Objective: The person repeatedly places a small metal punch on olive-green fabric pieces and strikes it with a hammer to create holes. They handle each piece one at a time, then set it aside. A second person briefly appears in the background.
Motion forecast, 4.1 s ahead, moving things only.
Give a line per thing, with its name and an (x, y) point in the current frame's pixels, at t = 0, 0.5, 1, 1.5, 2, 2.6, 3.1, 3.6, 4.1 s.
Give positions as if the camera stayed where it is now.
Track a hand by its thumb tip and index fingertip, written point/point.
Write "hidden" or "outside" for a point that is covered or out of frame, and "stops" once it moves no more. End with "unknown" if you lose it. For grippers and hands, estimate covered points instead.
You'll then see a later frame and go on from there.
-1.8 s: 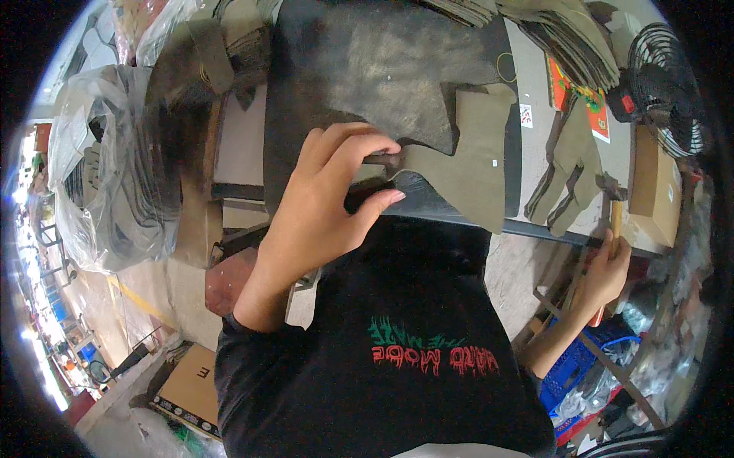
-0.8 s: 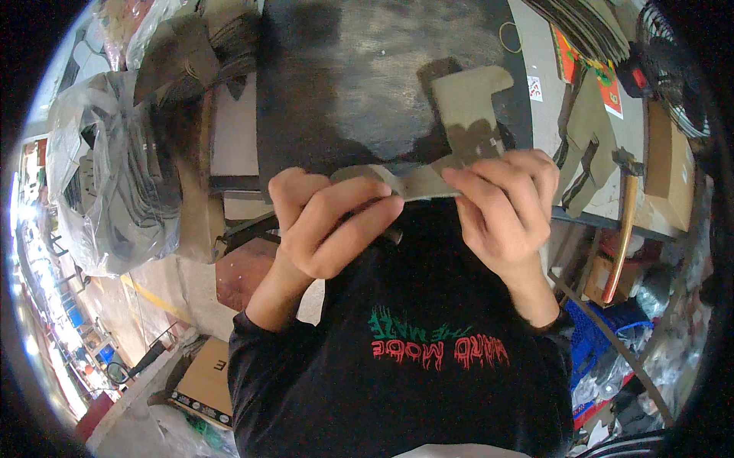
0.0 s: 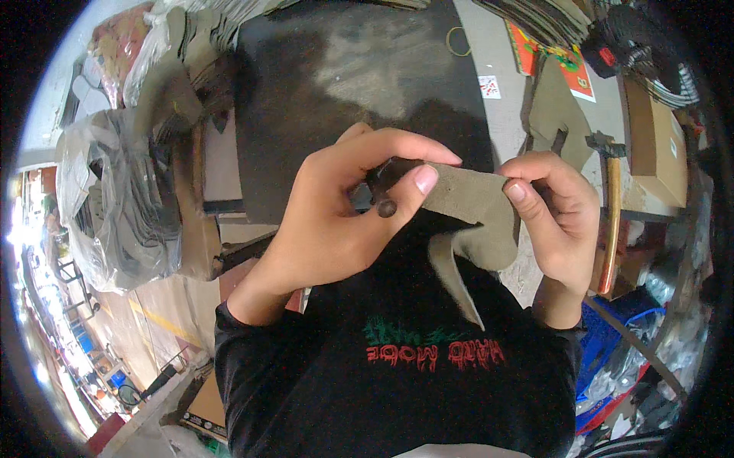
small metal punch: (381, 197) (427, 189) (412, 176) (461, 182) (500, 185) outside outside outside outside
olive-green fabric piece: (479, 212) (497, 202) (489, 206) (562, 154) (554, 118) (540, 117) (544, 112) stops
left hand: (429, 179)/(440, 160) (468, 193)/(476, 168) (433, 175)/(435, 160) (472, 192)/(472, 174) (492, 179)/(510, 160) (373, 11)/outside outside outside outside
right hand: (503, 186)/(498, 178) (524, 180)/(522, 173) (519, 225)/(529, 209) (600, 137)/(596, 140) (548, 71)/(557, 72) (565, 98)/(569, 89) (562, 129)/(567, 115) (552, 136)/(557, 126) (551, 136)/(556, 126)

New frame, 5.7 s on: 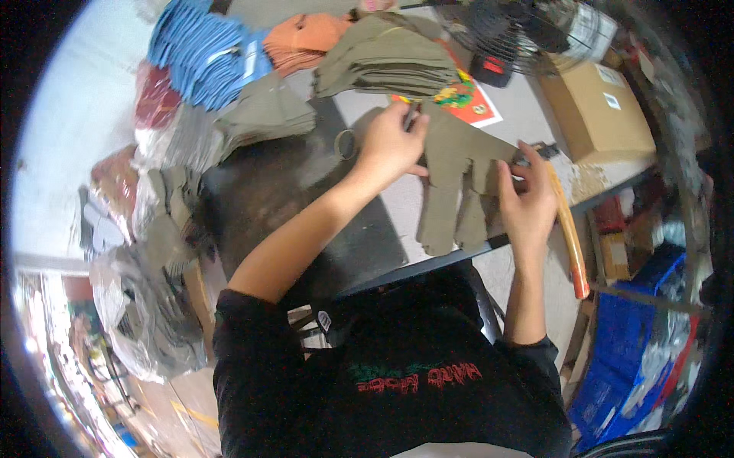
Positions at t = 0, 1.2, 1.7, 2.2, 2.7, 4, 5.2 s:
small metal punch: (411, 116) (190, 140) (378, 292) (281, 257) (293, 252) (270, 254) (255, 256)
olive-green fabric piece: hidden (244, 109) (334, 231) (325, 234) (322, 210) (305, 216) (305, 216)
left hand: (428, 118)/(421, 118) (203, 119)/(200, 115) (374, 294)/(371, 276) (289, 257)/(282, 247) (292, 257)/(286, 249) (270, 253)/(286, 252) (253, 263)/(252, 251)
right hand: (500, 165)/(519, 145) (509, 184)/(511, 171) (392, 235)/(387, 225) (352, 251)/(343, 238) (314, 261)/(301, 245) (300, 265)/(285, 253) (401, 152)/(405, 146)

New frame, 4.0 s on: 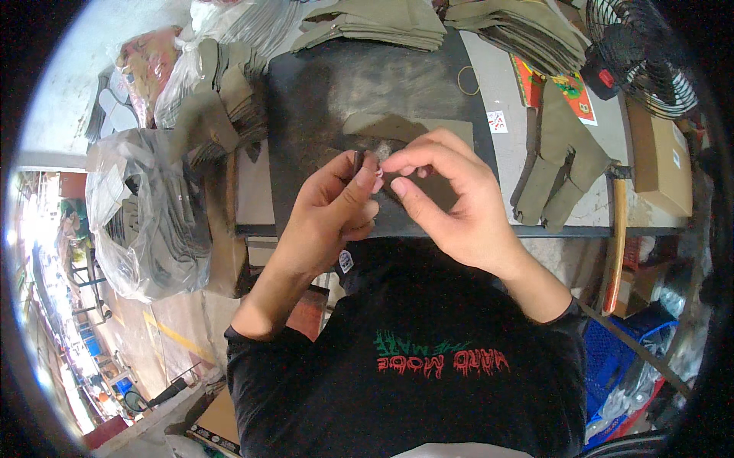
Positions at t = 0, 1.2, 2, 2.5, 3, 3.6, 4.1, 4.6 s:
wooden-handled hammer: (620, 231) (620, 231) (620, 231) (620, 231) (620, 231) (620, 231) (650, 217) (455, 145)
small metal punch: (359, 164) (326, 164) (331, 153) (351, 153) (353, 154) (362, 153) (366, 150) (372, 149)
olive-green fabric piece: (430, 132) (430, 132) (425, 154) (425, 150) (428, 152) (430, 173) stops
left hand: (363, 163)/(377, 167) (322, 171)/(323, 157) (328, 152)/(316, 131) (345, 157)/(335, 135) (348, 157)/(337, 134) (361, 160)/(356, 142) (362, 156)/(365, 147) (373, 156)/(367, 148)
right hand: (399, 187)/(390, 166) (504, 112)/(508, 109) (409, 226)/(397, 181) (397, 233)/(383, 186) (396, 236)/(384, 187) (565, 170)/(580, 143) (650, 210)/(642, 209) (447, 159)/(464, 127)

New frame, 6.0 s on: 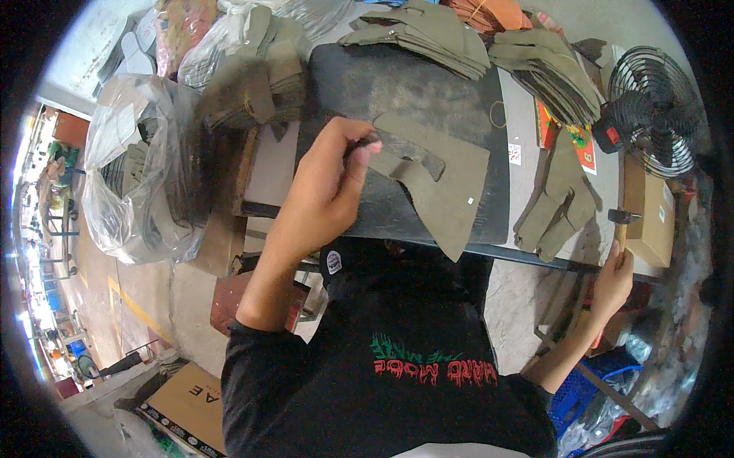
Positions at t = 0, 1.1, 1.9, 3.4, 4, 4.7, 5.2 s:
small metal punch: (364, 141) (434, 219) (530, 157) (413, 19) (432, 45) (444, 65) (431, 30)
olive-green fabric piece: (447, 183) (450, 184) (565, 198) (579, 186) stops
olive-green fabric piece: hidden hidden hidden (444, 32) (461, 38) (455, 23) (459, 33)
left hand: (367, 156)/(369, 138) (427, 250)/(451, 223) (549, 164)/(534, 161) (430, 18)/(438, 12) (451, 44)/(456, 31) (466, 58)/(470, 49) (459, 31)/(453, 24)
right hand: (616, 243)/(620, 250) (509, 200)/(487, 157) (579, 216)/(581, 210) (593, 207)/(595, 199) (590, 208)/(593, 198) stops

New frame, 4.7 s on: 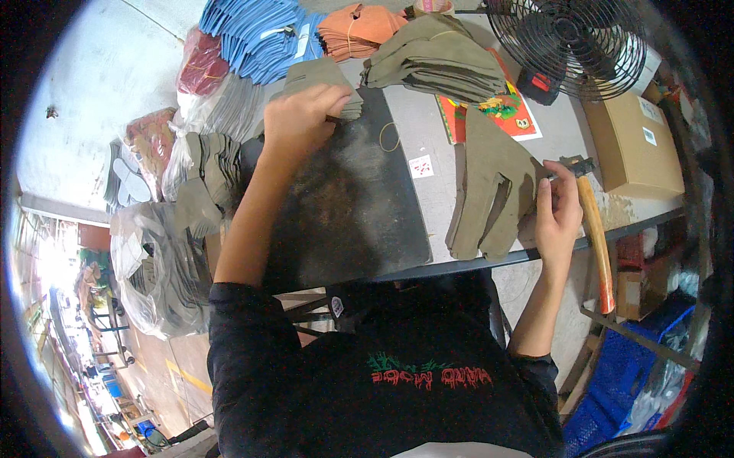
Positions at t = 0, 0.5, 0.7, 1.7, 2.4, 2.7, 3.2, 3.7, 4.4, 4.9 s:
small metal punch: (330, 118) (306, 94) (255, 69) (191, 270) (194, 236) (221, 262) (427, 94) (442, 115) (450, 144) (461, 139)
olive-green fabric piece: (321, 76) (330, 81) (302, 67) (339, 213) (369, 187) (467, 283) (493, 170) (492, 165) stops
left hand: (346, 100)/(347, 89) (328, 81)/(324, 76) (273, 46)/(269, 40) (250, 166)/(234, 114) (269, 146)/(250, 84) (346, 181)/(337, 124) (463, 108)/(458, 104) (454, 130)/(446, 106) (470, 157)/(460, 126) (466, 147)/(461, 125)
right hand: (543, 179)/(546, 166) (543, 179)/(544, 166) (554, 174)/(552, 160) (402, 216)/(425, 190) (443, 188)/(460, 149) (536, 302)/(559, 276) (537, 178)/(538, 175) (531, 177)/(541, 165) (541, 171)/(545, 167) (541, 167)/(546, 163)

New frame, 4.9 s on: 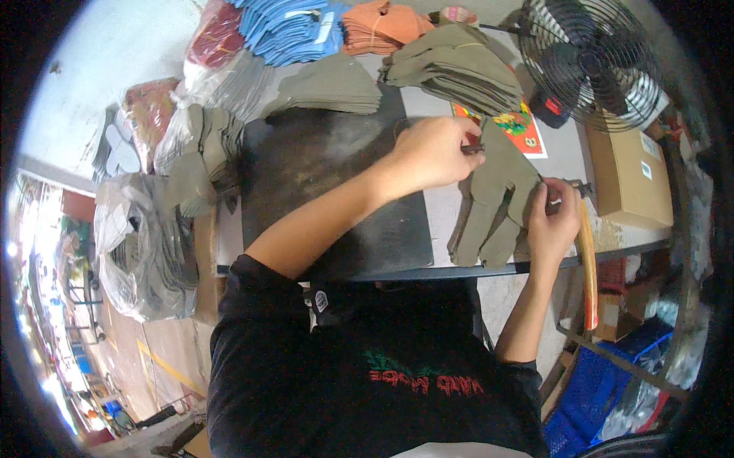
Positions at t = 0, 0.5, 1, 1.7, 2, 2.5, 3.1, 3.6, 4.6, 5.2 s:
small metal punch: (471, 149) (331, 81) (323, 75) (320, 92) (307, 78) (342, 289) (301, 247) (288, 239) (307, 246) (313, 243)
olive-green fabric piece: (330, 82) (330, 82) (352, 82) (342, 81) (335, 74) (371, 218) (352, 192) (348, 194) (352, 192) (360, 212)
tiny white sticker: hidden hidden hidden hidden hidden hidden (324, 243) (332, 244) (339, 244) hidden
left hand: (476, 157)/(473, 135) (338, 96)/(336, 79) (340, 88)/(335, 78) (333, 88)/(331, 72) (305, 69)/(311, 58) (353, 269)/(363, 250) (314, 241)/(307, 226) (320, 235)/(308, 216) (334, 240)/(328, 221) (329, 246)/(320, 234)
right hand: (543, 185)/(548, 183) (553, 189)/(565, 176) (558, 188)/(564, 175) (564, 190)/(566, 176) (564, 190)/(565, 177) (488, 224)/(481, 214) (339, 250)/(338, 236) (339, 251)/(338, 239) (348, 245)/(349, 238) (407, 211)/(409, 203)

